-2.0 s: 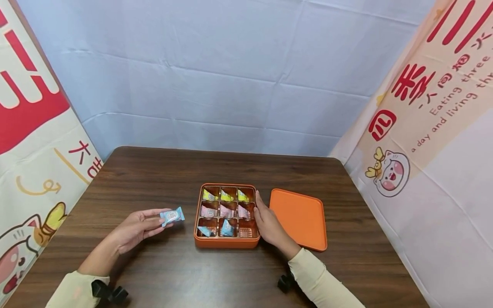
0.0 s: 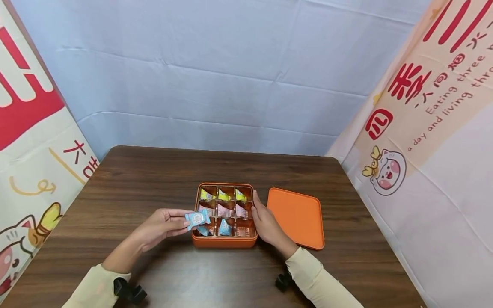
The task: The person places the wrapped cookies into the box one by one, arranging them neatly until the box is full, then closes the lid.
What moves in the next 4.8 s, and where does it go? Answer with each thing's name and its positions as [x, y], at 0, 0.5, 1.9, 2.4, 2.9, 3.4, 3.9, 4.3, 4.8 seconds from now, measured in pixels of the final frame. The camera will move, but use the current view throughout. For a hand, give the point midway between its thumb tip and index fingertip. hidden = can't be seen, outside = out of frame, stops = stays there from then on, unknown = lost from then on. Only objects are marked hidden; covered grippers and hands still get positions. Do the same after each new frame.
blue wrapped cookie: [198, 219] [203, 219] [220, 216] [226, 217] [232, 219] [234, 221] [237, 223] [246, 230] [246, 230]
left hand: [198, 218] [202, 218] [219, 215] [226, 215] [232, 216] [234, 216] [237, 220] [241, 221] [242, 216]

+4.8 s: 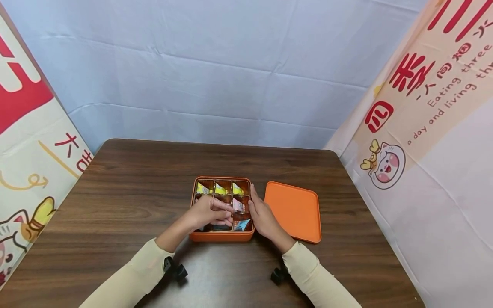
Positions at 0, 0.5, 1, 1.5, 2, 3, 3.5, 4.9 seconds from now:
left hand: [239, 211] [261, 205] [281, 211] [284, 218] [286, 222] [280, 224] unknown
right hand: [255, 191] [273, 192] [293, 205] [304, 214] [316, 216] [325, 217] [324, 217] [334, 220]

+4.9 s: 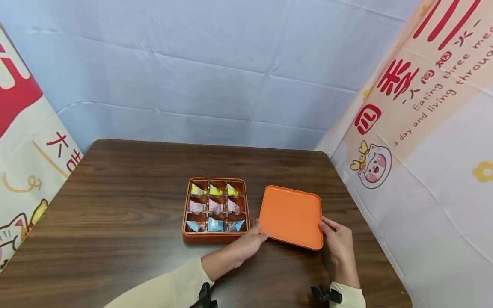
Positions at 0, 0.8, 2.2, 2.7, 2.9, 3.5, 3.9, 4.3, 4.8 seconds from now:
orange square lid: [291, 216] [298, 215] [267, 209] [250, 209] [241, 209] [224, 206] [217, 203] [216, 200] [216, 198]
left hand: [269, 225] [269, 217] [238, 216] [218, 215] [209, 215] [190, 214] [183, 210] [182, 208] [180, 203]
right hand: [326, 219] [331, 215] [306, 210] [289, 210] [280, 213] [262, 214] [257, 211] stops

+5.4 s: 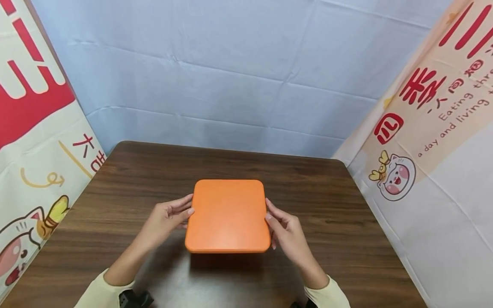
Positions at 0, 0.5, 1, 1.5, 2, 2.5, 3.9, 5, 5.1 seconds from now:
left hand: [201, 203] [206, 195] [210, 199] [210, 200] [210, 199] [203, 204] [209, 218] [214, 186] [215, 185]
right hand: [270, 207] [267, 206] [266, 207] [266, 206] [265, 206] [268, 194] [266, 194] [271, 214] [270, 215]

